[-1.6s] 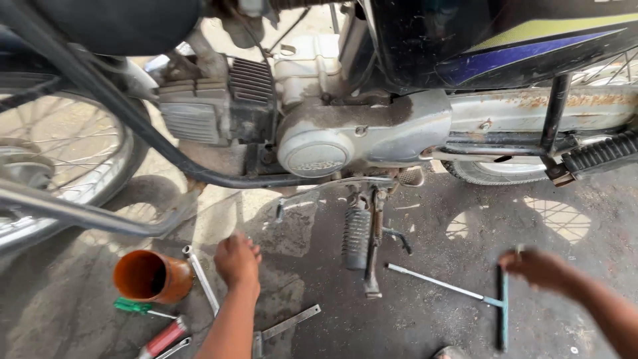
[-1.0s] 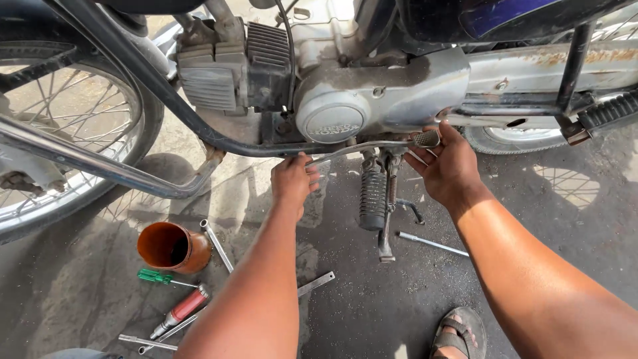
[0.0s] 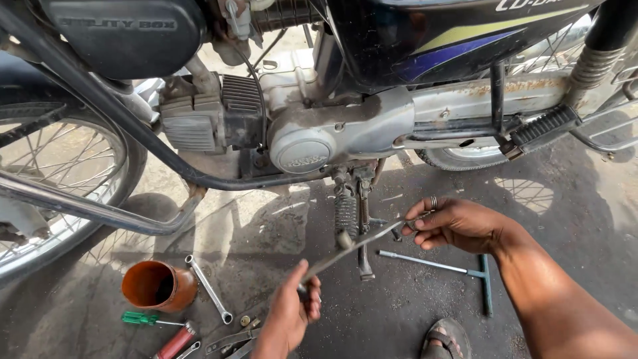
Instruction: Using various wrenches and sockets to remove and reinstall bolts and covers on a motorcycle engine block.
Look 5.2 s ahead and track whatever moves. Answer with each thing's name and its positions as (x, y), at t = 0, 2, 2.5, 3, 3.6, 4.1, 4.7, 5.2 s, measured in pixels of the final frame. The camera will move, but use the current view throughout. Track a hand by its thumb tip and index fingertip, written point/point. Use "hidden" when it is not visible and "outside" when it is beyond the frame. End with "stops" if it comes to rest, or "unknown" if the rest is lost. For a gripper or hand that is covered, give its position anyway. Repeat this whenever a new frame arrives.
metal gear shift lever: (361, 242) (425, 247) stops
silver T-handle socket wrench: hidden hidden hidden (344, 247) (405, 215) (406, 207) (399, 237) (402, 224)

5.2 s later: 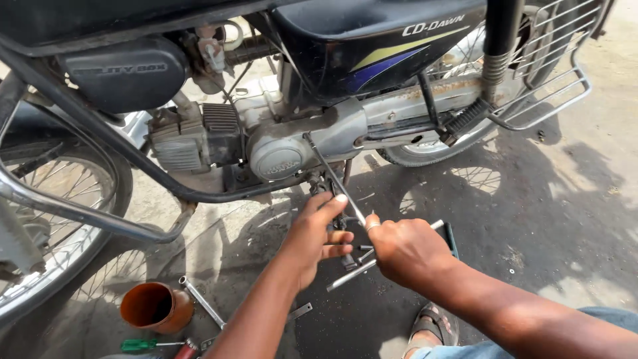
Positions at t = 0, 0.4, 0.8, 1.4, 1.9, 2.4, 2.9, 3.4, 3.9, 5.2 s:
silver T-handle socket wrench: (349, 199) (362, 207) (367, 200) (360, 201) (351, 212) (346, 233) (347, 212) (348, 210) (352, 213) (290, 236)
left hand: (347, 197)/(352, 198) (362, 193)/(363, 189) (359, 181)/(364, 182) (350, 176)/(352, 177) (344, 180)/(347, 182) (343, 208)/(347, 214) (343, 196)/(346, 204) (350, 201)/(350, 209) (343, 200)/(338, 203) (275, 182)/(283, 181)
right hand: (384, 244)/(377, 228) (428, 234)/(439, 212) (391, 262)/(399, 230) (378, 277)/(401, 237) (372, 297)/(379, 260) (359, 299)/(365, 279) (360, 243)/(354, 243) (362, 243)/(354, 246) (363, 246)/(363, 251) (299, 262)/(283, 266)

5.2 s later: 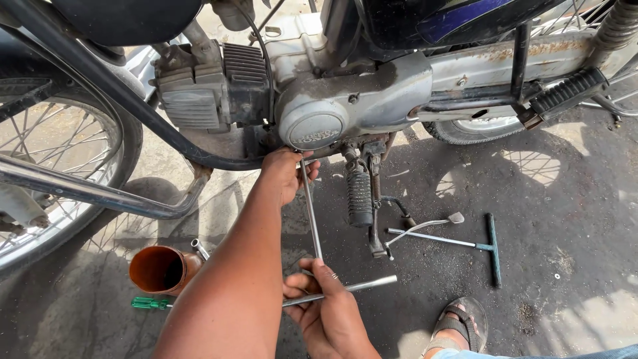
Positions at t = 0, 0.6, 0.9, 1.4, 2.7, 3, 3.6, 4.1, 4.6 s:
silver T-handle socket wrench: (313, 224) (316, 210) (315, 221) (320, 227) (304, 227) (306, 209) (302, 224) (299, 224) (309, 214)
left hand: (299, 153)/(308, 153) (364, 212)/(339, 187) (407, 284)/(379, 293) (285, 255)/(292, 276) (303, 159)/(307, 160) (300, 156)/(299, 151) (288, 155)/(280, 137) (289, 153)/(285, 137) (293, 148)/(291, 139)
right hand: (324, 262)/(304, 264) (321, 276)/(315, 277) (331, 266)/(324, 271) (313, 291)/(321, 266) (323, 295)/(348, 271) (317, 272)/(344, 245) (332, 285)/(354, 262) (344, 286)/(355, 269) (346, 278)/(361, 274)

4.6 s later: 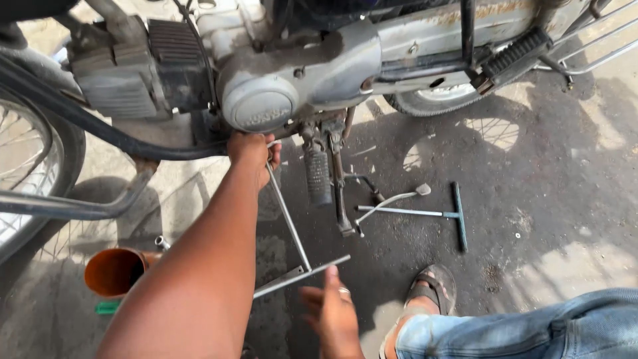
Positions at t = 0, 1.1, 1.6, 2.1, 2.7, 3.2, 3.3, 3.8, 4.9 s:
silver T-handle socket wrench: (286, 211) (283, 215) (283, 212) (284, 216) (282, 223) (273, 225) (275, 224) (280, 213) (281, 204)
right hand: (327, 274)/(344, 268) (319, 278)/(315, 251) (333, 276)/(336, 252) (335, 271)/(350, 265) (305, 286)/(313, 259) (324, 284)/(312, 255) (342, 266)/(350, 255) (311, 290)/(297, 251) (292, 233)/(288, 219)

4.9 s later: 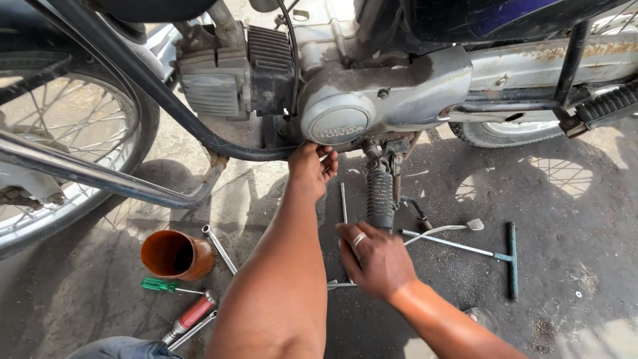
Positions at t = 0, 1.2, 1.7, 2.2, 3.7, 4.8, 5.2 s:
dark engine cover bolt: (383, 94) (390, 94) (389, 96) (389, 94) (389, 96) (340, 249) (340, 249)
left hand: (319, 142)/(327, 148) (321, 145)/(321, 153) (323, 146)/(322, 154) (320, 148)/(322, 153) (323, 145)/(326, 156) (304, 249)/(300, 252) (299, 153)/(308, 184)
right hand: (348, 245)/(346, 230) (383, 95)/(390, 110) (387, 91)/(390, 104) (396, 88)/(382, 108) (391, 103)/(391, 114) (349, 266)/(356, 274) (385, 172)/(388, 182)

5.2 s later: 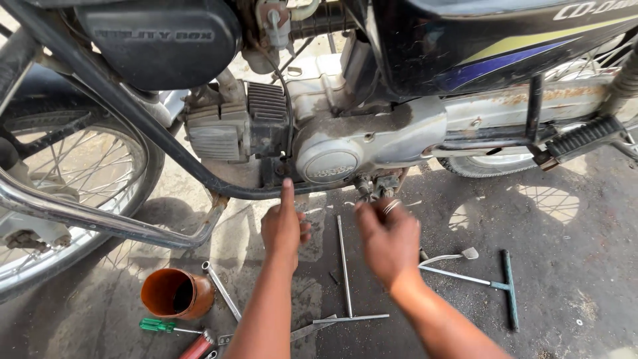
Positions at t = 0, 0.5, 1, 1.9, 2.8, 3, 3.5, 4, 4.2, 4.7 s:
silver T-handle socket wrench: (344, 267) (344, 267) (344, 267) (344, 267) (344, 267) (344, 267) (344, 267) (344, 267) (352, 274) (358, 290)
left hand: (287, 187)/(297, 214) (300, 120)/(295, 147) (301, 126)/(294, 153) (299, 119)/(300, 146) (286, 142)/(290, 161) (271, 161)/(280, 176) (318, 287)/(317, 289) (325, 308)/(317, 312) (343, 312)/(327, 312) (352, 293)/(338, 294)
right hand: (364, 204)/(368, 213) (425, 106)/(428, 107) (430, 106)/(433, 111) (424, 100)/(430, 105) (426, 168)/(412, 174) (414, 177)/(408, 174) (369, 166)/(368, 164) (387, 167)/(387, 166) (396, 173)/(393, 169) (426, 249)/(423, 247)

